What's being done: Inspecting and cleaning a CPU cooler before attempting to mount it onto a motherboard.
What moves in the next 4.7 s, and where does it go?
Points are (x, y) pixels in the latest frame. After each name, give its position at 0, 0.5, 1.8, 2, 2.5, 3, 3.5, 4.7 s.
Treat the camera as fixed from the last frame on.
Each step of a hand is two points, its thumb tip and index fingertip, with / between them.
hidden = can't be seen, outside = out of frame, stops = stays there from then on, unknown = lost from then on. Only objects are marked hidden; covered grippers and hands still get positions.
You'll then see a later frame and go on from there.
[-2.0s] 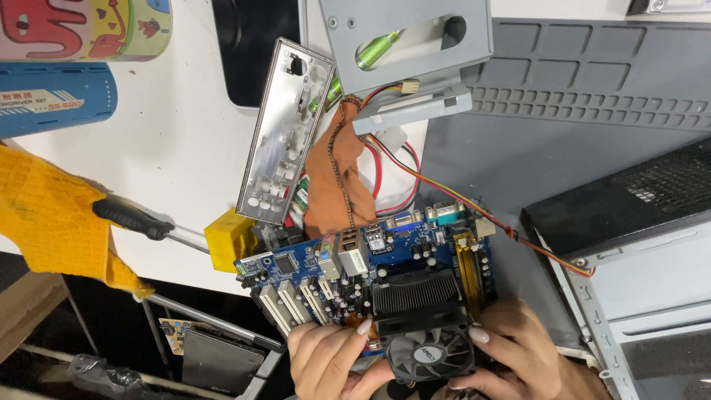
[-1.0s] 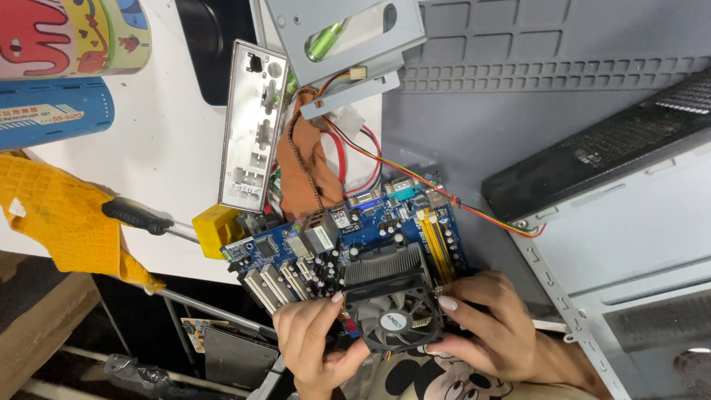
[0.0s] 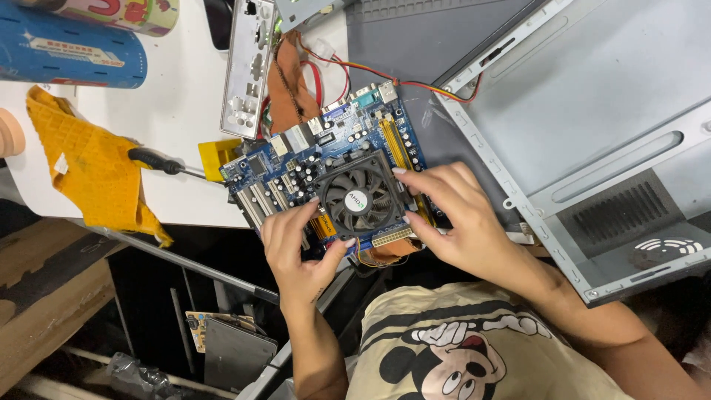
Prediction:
black AMD CPU cooler with fan and heatsink: (359, 197) (354, 199) (351, 202) (354, 203) (351, 207) stops
left hand: (352, 232)/(313, 201) (337, 238)/(305, 209) (309, 229)/(304, 224) (308, 225)/(309, 227) (309, 227)/(307, 224) (309, 230)/(307, 224) (312, 230)/(310, 222) (313, 233)/(314, 225)
right hand: (407, 212)/(397, 173) (399, 214)/(389, 178) (405, 214)/(392, 177) (407, 210)/(395, 176) (397, 226)/(391, 184) (394, 241)/(389, 207) (405, 228)/(388, 200) (396, 209)/(390, 181)

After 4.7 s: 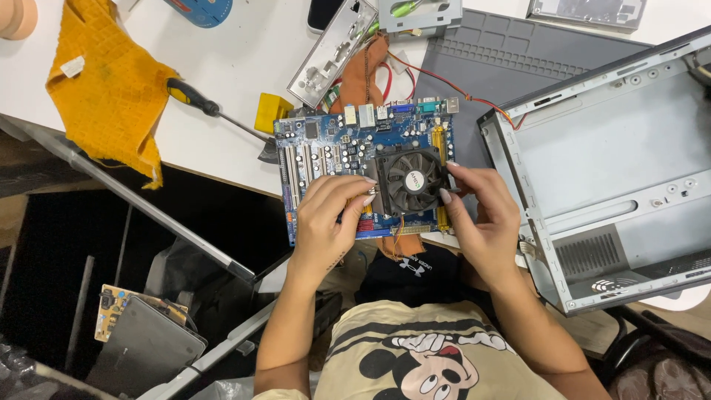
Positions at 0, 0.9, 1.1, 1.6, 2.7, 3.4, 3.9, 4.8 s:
black AMD CPU cooler with fan and heatsink: (409, 181) (372, 233) (375, 235) (410, 181) (423, 155) (414, 172) (410, 178) (412, 177)
left hand: (367, 192)/(374, 184) (333, 202)/(343, 188) (339, 199)/(351, 188) (406, 134)/(419, 134) (432, 115)/(434, 113) (364, 170)/(363, 144) (375, 209)/(356, 165) (404, 214)/(414, 143)
right hand: (445, 192)/(452, 164) (365, 284)/(390, 268) (368, 286)/(395, 271) (392, 234)/(417, 229) (408, 216)/(431, 203) (422, 216)/(434, 205) (429, 223)/(440, 214) (439, 220)/(437, 212)

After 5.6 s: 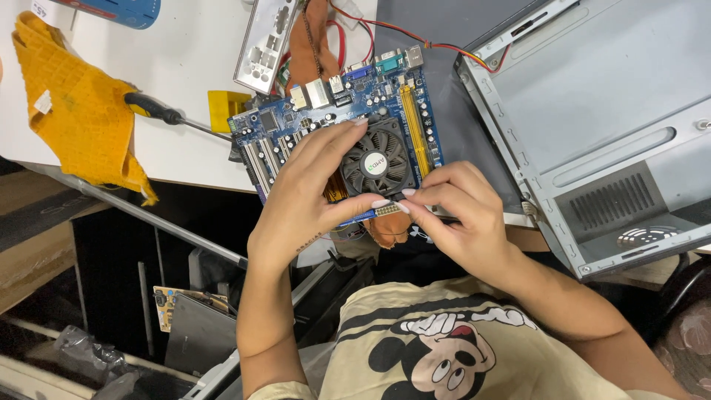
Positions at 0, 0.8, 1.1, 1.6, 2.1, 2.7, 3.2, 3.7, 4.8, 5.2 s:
black AMD CPU cooler with fan and heatsink: (375, 161) (375, 161) (375, 160) (376, 158) (376, 160) (375, 160) (375, 161) (377, 160) (368, 142) (370, 141)
left hand: (383, 201)/(367, 126) (385, 199)/(368, 129) (385, 200)/(368, 126) (385, 197)/(367, 123) (384, 197)/(367, 125) (386, 200)/(368, 127) (384, 195)/(367, 129) (385, 201)/(361, 121) (330, 115)/(336, 103) (358, 104)/(352, 81)
right hand: (403, 202)/(411, 199) (414, 210)/(426, 204) (410, 206)/(429, 198) (404, 215)/(420, 201) (413, 203)/(427, 192) (401, 208)/(417, 208) (373, 213)/(381, 215) (402, 211)/(422, 208) (383, 205)/(401, 122) (385, 215)/(404, 126)

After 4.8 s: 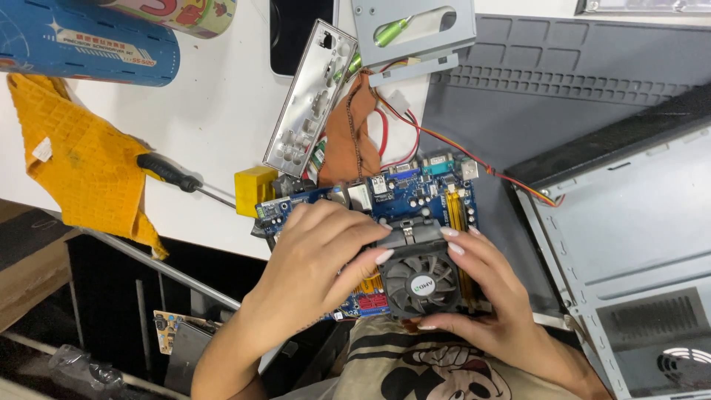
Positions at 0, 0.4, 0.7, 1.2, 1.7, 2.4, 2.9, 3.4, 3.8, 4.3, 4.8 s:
black AMD CPU cooler with fan and heatsink: (418, 272) (417, 263) (419, 264) (419, 265) (420, 262) (420, 267) (419, 265) (421, 261) stops
left hand: (383, 254)/(386, 233) (407, 225)/(402, 202) (386, 215)/(418, 204) (403, 211)/(399, 211) (413, 208)/(405, 211) (413, 215)/(409, 225) (403, 225)/(402, 217) (415, 210)/(400, 214) (403, 200)/(389, 205) (416, 224)/(402, 204) (409, 205)/(413, 203)
right hand: (425, 325)/(452, 248) (424, 330)/(454, 250) (424, 332)/(454, 254) (423, 338)/(452, 261) (423, 331)/(452, 259) (423, 337)/(453, 262) (424, 335)/(454, 256) stops

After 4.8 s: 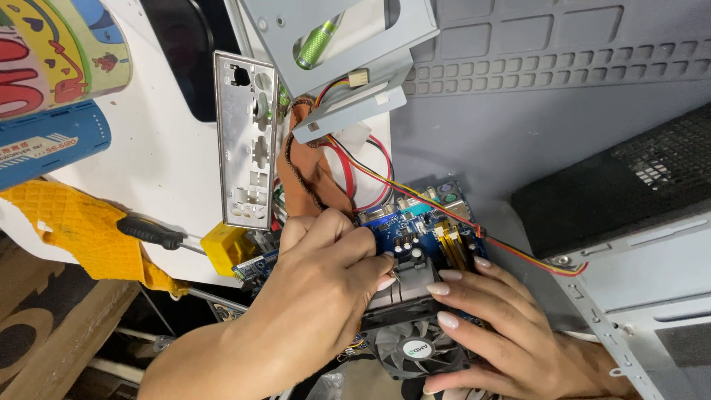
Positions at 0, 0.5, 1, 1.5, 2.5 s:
black AMD CPU cooler with fan and heatsink: (412, 328) (412, 329) (413, 330) (418, 332) (415, 351)
left hand: (382, 273)/(391, 260) (380, 275)/(390, 259) (381, 273)/(382, 278) (386, 296)/(398, 274) (434, 394)/(402, 284)
right hand: (427, 391)/(448, 320) (428, 386)/(449, 320) (428, 385)/(448, 320) (430, 386)/(451, 322) outside/(476, 350)

